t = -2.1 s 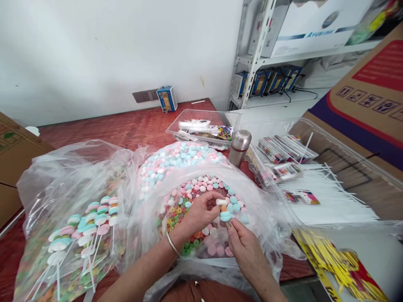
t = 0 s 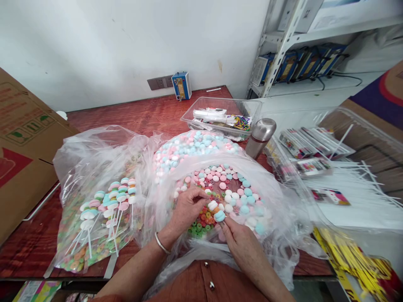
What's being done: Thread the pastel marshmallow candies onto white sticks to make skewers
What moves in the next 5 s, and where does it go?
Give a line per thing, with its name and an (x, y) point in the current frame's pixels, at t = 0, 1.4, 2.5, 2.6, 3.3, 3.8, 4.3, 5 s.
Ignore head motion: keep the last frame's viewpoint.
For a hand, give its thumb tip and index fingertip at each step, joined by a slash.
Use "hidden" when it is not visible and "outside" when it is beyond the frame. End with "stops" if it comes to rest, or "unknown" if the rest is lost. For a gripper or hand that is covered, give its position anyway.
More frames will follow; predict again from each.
white stick with blue marshmallow and orange ring: (219, 216) (223, 220) (232, 212) (232, 213) (223, 209) (240, 201) (243, 202) (240, 204)
white marshmallow: (213, 206) (217, 209) (226, 200) (226, 201) (221, 199) (239, 190) (238, 190) (235, 193)
green candy ring: (207, 199) (211, 204) (223, 195) (222, 196) (231, 189) (238, 185) (236, 185) (233, 188)
left hand: (209, 199)/(209, 200) (210, 205)/(211, 207) (221, 192)/(221, 192) (222, 194)/(221, 194) (217, 186)/(224, 197) (222, 180)/(226, 184) (215, 173)/(219, 172) (220, 171)/(221, 175)
right hand: (224, 223)/(219, 231) (229, 227)/(224, 234) (237, 220)/(236, 233) (236, 221)/(234, 234) (228, 217)/(219, 215) (242, 210)/(238, 218) (244, 211)/(241, 222) (242, 213)/(238, 222)

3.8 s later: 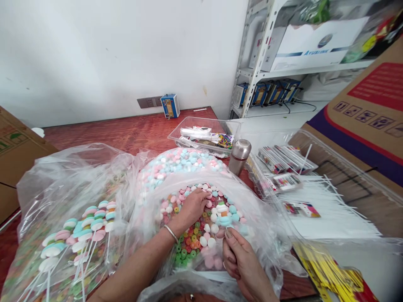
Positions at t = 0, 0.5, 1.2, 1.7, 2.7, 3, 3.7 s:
white stick with blue marshmallow and orange ring: (224, 221) (227, 221) (225, 223) (237, 205) (227, 231) (228, 231) (225, 228)
white marshmallow: (222, 209) (222, 208) (220, 211) (235, 193) (220, 218) (221, 219) (219, 215)
green candy ring: (221, 203) (220, 203) (218, 206) (235, 187) (218, 212) stops
pink marshmallow: hidden (203, 189) (206, 188) (224, 212) (213, 203) stops
left hand: (207, 199)/(212, 202) (201, 191)/(205, 190) (206, 189)/(207, 192) (230, 216)/(228, 212) (215, 208)/(215, 200) (215, 209)/(215, 199) (214, 210)/(220, 204)
right hand: (226, 231)/(222, 240) (229, 231)/(227, 243) (227, 233)/(224, 243) (228, 217)/(225, 217) (230, 239)/(222, 250) (233, 240)/(227, 251) (228, 234)/(220, 242)

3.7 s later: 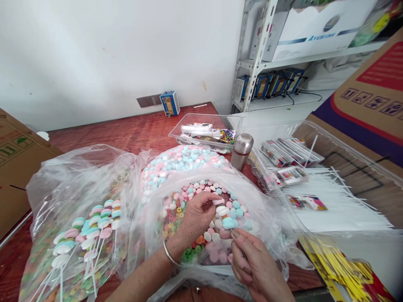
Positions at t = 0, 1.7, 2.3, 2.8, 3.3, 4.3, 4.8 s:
white stick with blue marshmallow and orange ring: (229, 223) (206, 224) (83, 231) (75, 236) stops
white marshmallow: (222, 211) (199, 213) hidden hidden hidden hidden hidden
pink marshmallow: (218, 201) (187, 203) hidden hidden hidden hidden hidden
white stick: hidden hidden hidden hidden (202, 240) (236, 232) (238, 239)
bunch of white sticks: hidden hidden (203, 271) (208, 267) (196, 249) (209, 265) (209, 265)
left hand: (217, 206)/(223, 200) (185, 201)/(195, 200) (95, 219)/(89, 211) (196, 289)/(194, 298) (194, 235)/(195, 233) (214, 212)/(220, 216) (213, 194)/(219, 191)
right hand: (232, 229)/(224, 237) (200, 234)/(193, 229) (222, 275)/(222, 275) (232, 260)/(235, 266) (213, 252)/(215, 267) (240, 241)/(235, 245) (240, 247)/(236, 255)

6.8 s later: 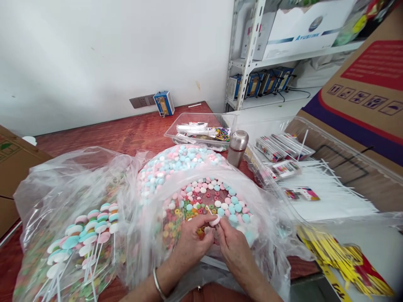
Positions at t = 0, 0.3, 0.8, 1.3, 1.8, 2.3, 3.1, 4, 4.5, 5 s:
white stick: (211, 214) (223, 217) (225, 216) (225, 216) (222, 220) (221, 222) (218, 209) (237, 176) (246, 199) (246, 200)
pink marshmallow: (215, 221) (223, 213) (224, 214) (223, 214) (220, 216) (218, 218) (219, 211) (237, 174) (245, 197) (245, 197)
green candy ring: hidden hidden hidden hidden (209, 205) (213, 211) (217, 206) (233, 170) (241, 191) (241, 191)
left hand: (212, 231)/(218, 220) (191, 205)/(197, 201) (209, 206)/(213, 208) (205, 205)/(209, 207) (205, 208)/(210, 206) (214, 209)/(213, 203) (215, 208)/(222, 205) unknown
right hand: (217, 224)/(213, 232) (226, 219)/(225, 233) (227, 224)/(229, 237) (227, 223)/(230, 237) (224, 225)/(226, 239) (222, 226)/(222, 239) (219, 218)/(218, 224) (240, 180)/(234, 182) (250, 204)/(243, 209) (250, 204)/(242, 210)

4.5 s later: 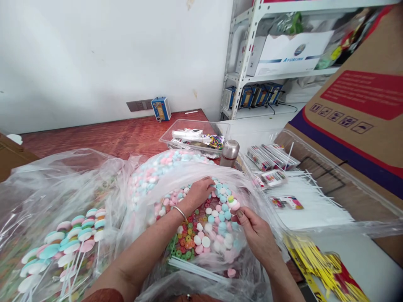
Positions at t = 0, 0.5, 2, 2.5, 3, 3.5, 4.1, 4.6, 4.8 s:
white stick: (236, 206) (236, 207) (221, 219) (219, 220) (223, 221) (225, 223) (223, 226) stops
pink marshmallow: (235, 205) (234, 205) (220, 216) (218, 217) (222, 218) (224, 221) (222, 225) stops
green candy ring: (231, 199) (231, 199) (217, 208) (216, 214) (219, 214) (222, 216) (220, 220) stops
blue and white marshmallow: (213, 186) (212, 185) (212, 197) (215, 210) (217, 208) (219, 211) (217, 214) (214, 215) (214, 215)
left hand: (213, 187)/(217, 186) (212, 192)/(214, 188) (214, 203)/(214, 196) (210, 219)/(218, 209) (191, 199)/(193, 203) (183, 202)/(186, 205) (190, 203)/(195, 203) (191, 218)/(193, 219) (189, 218)/(192, 222)
right hand: (238, 211)/(232, 217) (238, 212)/(232, 218) (221, 221)/(217, 230) (218, 222)/(214, 231) (224, 225)/(225, 237) (225, 227)/(227, 240) (224, 232)/(220, 236) (222, 233)/(220, 241) (221, 234)/(219, 240)

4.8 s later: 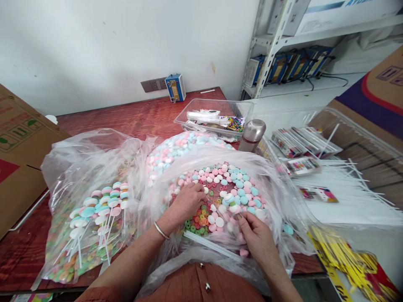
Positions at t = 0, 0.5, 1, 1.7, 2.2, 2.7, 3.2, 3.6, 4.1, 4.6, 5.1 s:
white stick: (236, 211) (233, 210) (220, 218) (227, 215) (225, 218) (224, 218) (219, 210) (221, 209) (247, 201) (242, 202) (237, 203)
pink marshmallow: (235, 208) (232, 208) (219, 215) (226, 213) (223, 215) (222, 215) (218, 207) (221, 206) (246, 197) (241, 198) (235, 198)
green candy ring: (232, 204) (229, 204) (215, 211) (223, 209) (219, 211) (219, 211) (215, 203) (228, 198) (244, 192) (241, 193) (233, 193)
blue and white marshmallow: (229, 199) (227, 199) (212, 206) (219, 204) (215, 206) (215, 206) (212, 197) (221, 198) (243, 187) (239, 188) (231, 187)
orange candy ring: hidden hidden hidden hidden (210, 200) (210, 200) (209, 192) (225, 187) (242, 181) (238, 182) (229, 182)
left hand: (203, 199)/(205, 203) (197, 205)/(202, 211) (206, 198)/(207, 199) (207, 209)/(206, 213) (207, 198)/(207, 198) (211, 199)/(210, 198) (207, 185)/(216, 189) unknown
right hand: (236, 217)/(233, 222) (235, 216)/(233, 223) (223, 221)/(227, 235) (229, 219)/(226, 228) (226, 221)/(225, 231) (227, 221)/(225, 232) (222, 217)/(214, 208) (221, 209)/(214, 214) (246, 206)/(237, 213) (243, 206)/(235, 214) (238, 208)/(230, 215)

